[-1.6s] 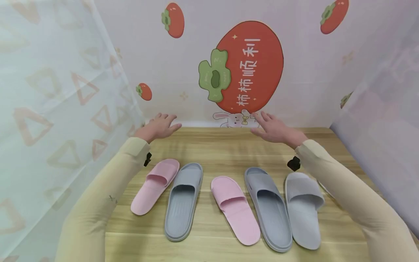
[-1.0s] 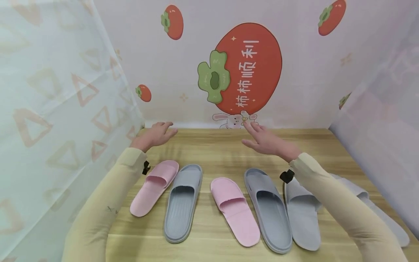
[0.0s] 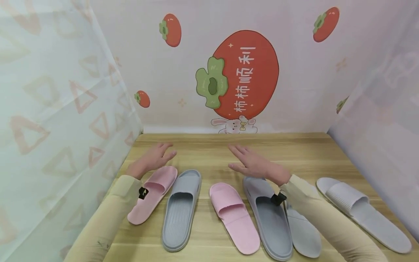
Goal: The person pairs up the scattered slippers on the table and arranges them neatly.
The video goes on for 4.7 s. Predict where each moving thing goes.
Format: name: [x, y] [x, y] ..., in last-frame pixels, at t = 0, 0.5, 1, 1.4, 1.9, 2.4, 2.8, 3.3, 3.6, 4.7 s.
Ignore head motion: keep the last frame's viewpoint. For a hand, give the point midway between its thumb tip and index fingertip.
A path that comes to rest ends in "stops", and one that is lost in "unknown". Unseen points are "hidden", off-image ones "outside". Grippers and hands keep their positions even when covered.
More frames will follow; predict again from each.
left hand: [174, 148] [176, 155] [176, 159] [175, 163] [173, 169] [171, 173] [172, 176] [171, 179] [169, 184] [169, 172]
right hand: [229, 156] [223, 165] [217, 174] [213, 180] [211, 191] [210, 197] [210, 202] [211, 205] [211, 206] [215, 199]

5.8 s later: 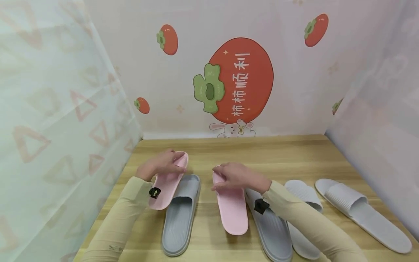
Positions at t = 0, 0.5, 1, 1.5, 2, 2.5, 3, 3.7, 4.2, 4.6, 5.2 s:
pink slipper: [168, 180] [173, 174] [177, 172] [181, 171] [185, 171] [188, 170] [191, 168] [192, 163] [193, 161] [195, 161] [197, 157]
pink slipper: [230, 199] [226, 186] [225, 179] [223, 175] [220, 173] [218, 171] [217, 168] [217, 162] [216, 159] [218, 159] [220, 156]
left hand: [186, 164] [188, 158] [192, 154] [198, 154] [202, 155] [204, 153] [207, 153] [207, 147] [206, 145] stops
right hand: [214, 184] [211, 170] [211, 164] [211, 162] [211, 159] [209, 156] [209, 153] [209, 148] [207, 145] [211, 146] [212, 144]

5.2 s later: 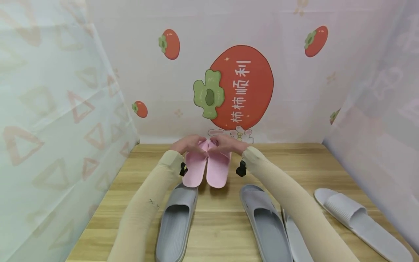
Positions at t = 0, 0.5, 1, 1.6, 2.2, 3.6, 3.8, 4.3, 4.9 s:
left hand: [206, 149] [204, 147] [205, 145] [206, 146] [203, 146] [200, 146] [199, 147] stops
right hand: [210, 150] [208, 150] [208, 147] [209, 149] [206, 147] [202, 149] [201, 146] [203, 144] [204, 144]

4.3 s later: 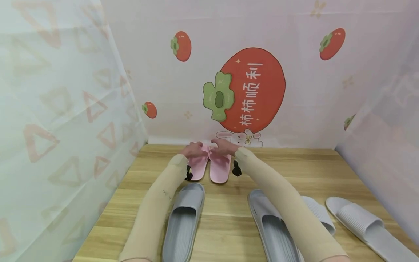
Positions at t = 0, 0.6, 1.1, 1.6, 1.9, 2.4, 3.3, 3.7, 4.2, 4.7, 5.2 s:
left hand: [205, 151] [204, 150] [207, 150] [208, 150] [208, 151] [210, 153] [209, 160] [208, 162] [206, 169] [205, 175] [207, 180]
right hand: [211, 147] [212, 146] [213, 148] [215, 150] [216, 150] [221, 151] [229, 161] [235, 165] [241, 174] [244, 182] [247, 192]

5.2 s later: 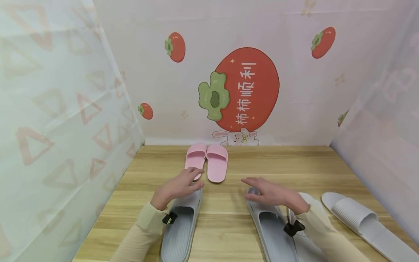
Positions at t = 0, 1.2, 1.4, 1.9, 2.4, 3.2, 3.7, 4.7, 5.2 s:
gray thick-soled slipper: [182, 223] [182, 223] [182, 223] [182, 223] [182, 223] [182, 223] [191, 219] [200, 219] [203, 218]
gray thick-soled slipper: [272, 230] [272, 230] [272, 230] [272, 230] [272, 230] [269, 228] [265, 224] [260, 225] [259, 223]
left hand: [204, 179] [201, 189] [202, 192] [201, 197] [198, 203] [196, 202] [200, 197] [209, 196] [211, 194]
right hand: [244, 190] [249, 202] [251, 205] [252, 209] [253, 210] [254, 208] [253, 203] [246, 202] [246, 202]

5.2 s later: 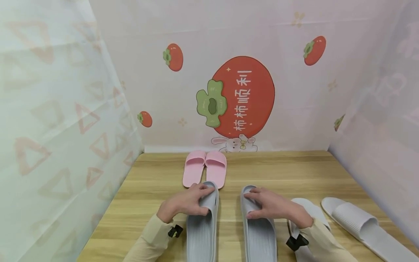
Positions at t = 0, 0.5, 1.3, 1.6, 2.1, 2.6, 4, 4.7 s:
gray thick-soled slipper: [202, 225] [207, 224] [213, 223] [214, 222] [216, 222] [217, 219] [223, 211] [226, 207]
gray thick-soled slipper: [259, 229] [254, 227] [247, 223] [246, 223] [248, 222] [248, 220] [252, 213] [254, 209]
left hand: [210, 200] [215, 200] [222, 201] [224, 199] [226, 198] [228, 195] [235, 188] [238, 184]
right hand: [245, 207] [242, 206] [235, 203] [234, 203] [235, 202] [236, 199] [239, 191] [242, 188]

